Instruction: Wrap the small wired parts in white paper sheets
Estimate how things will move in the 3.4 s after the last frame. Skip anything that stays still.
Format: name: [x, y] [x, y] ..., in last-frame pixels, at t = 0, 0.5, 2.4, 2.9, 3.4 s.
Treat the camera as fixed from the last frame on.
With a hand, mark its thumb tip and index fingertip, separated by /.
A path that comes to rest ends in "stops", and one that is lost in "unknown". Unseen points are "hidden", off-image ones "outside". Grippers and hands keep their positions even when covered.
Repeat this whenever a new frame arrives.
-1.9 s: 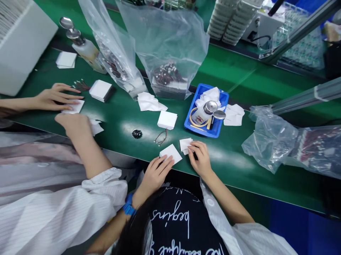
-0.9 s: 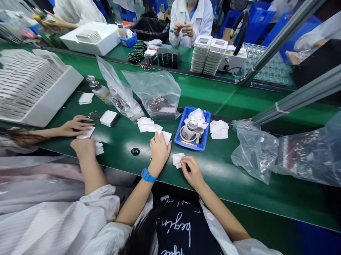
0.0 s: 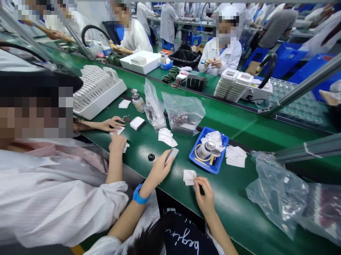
small stack of white wired panels: [172, 156] [183, 177] [227, 99] [188, 102] [188, 102]
left hand: [173, 158]/[175, 152] [182, 189]/[187, 170] unknown
right hand: [196, 182]/[193, 182] [179, 181]/[187, 165] [230, 96]/[232, 97] [232, 122]/[233, 117] [256, 199]/[268, 192]

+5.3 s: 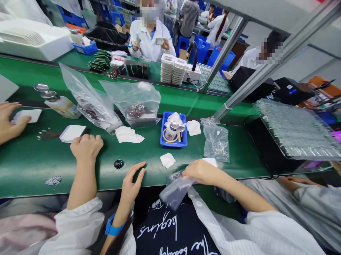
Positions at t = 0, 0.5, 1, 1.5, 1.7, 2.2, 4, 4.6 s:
clear plastic bag of white wired panels: [186, 181] [167, 172] [172, 166] [155, 169] [155, 167] [154, 170] [158, 166] [161, 168]
left hand: [145, 171]/[147, 165] [105, 132]/[98, 139] [133, 159]/[136, 162] [124, 179]/[123, 173] [137, 185]/[119, 169] [170, 174]/[170, 160] [165, 172]/[170, 163] [162, 174]/[168, 162]
right hand: [187, 176]/[186, 180] [161, 168]/[159, 166] [188, 138]/[187, 140] [176, 139]/[178, 135] [175, 139]/[177, 135] [174, 139]/[176, 135] [179, 134]/[182, 134] [209, 147]/[206, 150]

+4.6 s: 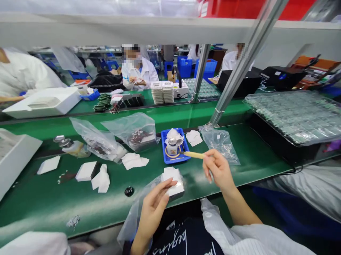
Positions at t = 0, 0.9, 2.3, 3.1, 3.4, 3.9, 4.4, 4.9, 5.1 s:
clear plastic bag of white wired panels: [165, 188] [154, 186] [148, 196] [147, 194] [146, 195] [146, 195] [146, 196] [145, 197] [147, 194]
yellow-handled craft knife: [194, 154] [184, 177] [155, 174] [153, 182] [153, 182] [150, 187] [150, 185] [151, 186] [154, 180]
left hand: [167, 194]/[171, 180] [167, 197]/[172, 186] [127, 201]/[132, 197] [125, 201]/[128, 199] stops
right hand: [204, 156]/[204, 159] [188, 174]/[189, 176] [152, 179]/[147, 179] [152, 187]/[144, 188] [152, 186]/[144, 189] [149, 190]/[143, 193] [148, 189]/[144, 194] [149, 188]/[148, 194] [151, 183]/[150, 189]

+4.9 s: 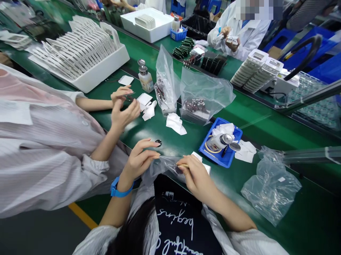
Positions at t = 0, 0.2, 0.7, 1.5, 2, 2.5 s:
clear plastic bag of white wired panels: [173, 169] [176, 169] [177, 169] [185, 173] [191, 173] [188, 174]
yellow-handled craft knife: [183, 166] [191, 164] [195, 163] [226, 162] hidden hidden
left hand: [155, 154]/[159, 155] [156, 153]/[159, 155] [156, 153]/[158, 155] [148, 165]/[156, 159] [184, 178]/[184, 171] [188, 173]/[190, 170]
right hand: [181, 166]/[177, 169] [186, 164]/[182, 168] [189, 163]/[186, 171] [226, 165]/[222, 158] [228, 177]/[222, 167] [200, 181]/[196, 162]

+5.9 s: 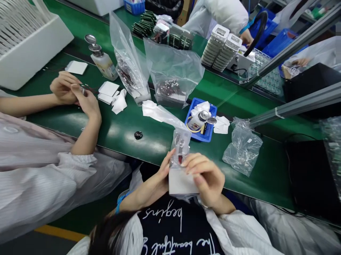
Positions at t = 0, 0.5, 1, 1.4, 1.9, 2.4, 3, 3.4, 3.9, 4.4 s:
clear plastic bag of white wired panels: [181, 166] [170, 154] [159, 139] [160, 141] [156, 141] [160, 141] [157, 140] [158, 135] [159, 141] [157, 140]
left hand: [171, 163]/[182, 152] [170, 166]/[165, 146] [150, 147]/[156, 135] [154, 137]/[158, 131] [143, 138]/[148, 141] [155, 145]/[159, 143] [137, 141]/[142, 147] [166, 163]/[161, 157] [157, 161]/[148, 163] [166, 159]/[145, 132]
right hand: [190, 179]/[183, 178] [176, 148]/[176, 143] [167, 136]/[158, 136] [162, 138]/[156, 134] [166, 134]/[169, 140] [172, 141]/[164, 140] [176, 139]/[178, 145] [163, 159]/[169, 159] [174, 158]/[175, 157] [158, 148]/[154, 141]

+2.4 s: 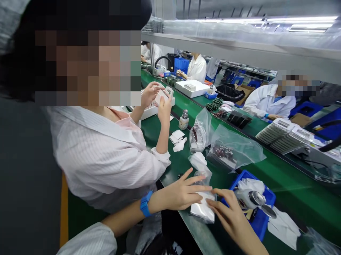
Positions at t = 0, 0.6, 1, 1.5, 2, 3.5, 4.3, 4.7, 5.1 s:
clear plastic bag of white wired panels: [202, 198] [202, 197] [203, 192] [203, 198] [199, 196] [197, 192] [198, 203] [203, 200] [207, 202]
thick stack of white wired panels: hidden hidden hidden hidden [203, 196] [206, 198] outside outside outside
left hand: [198, 200]/[200, 200] [187, 187]/[187, 195] [202, 229]/[198, 218] [196, 219]/[186, 215] [198, 223]/[190, 180] [179, 100]/[173, 99] [196, 215]/[195, 187] [200, 217]/[201, 189] [199, 200]/[204, 201]
right hand: [214, 207]/[207, 201] [221, 208]/[220, 216] [203, 222]/[207, 227] [214, 230]/[213, 229] [201, 206]/[199, 195] [202, 222]/[200, 182] outside/[261, 246] [224, 251]/[230, 221] [210, 219]/[211, 206]

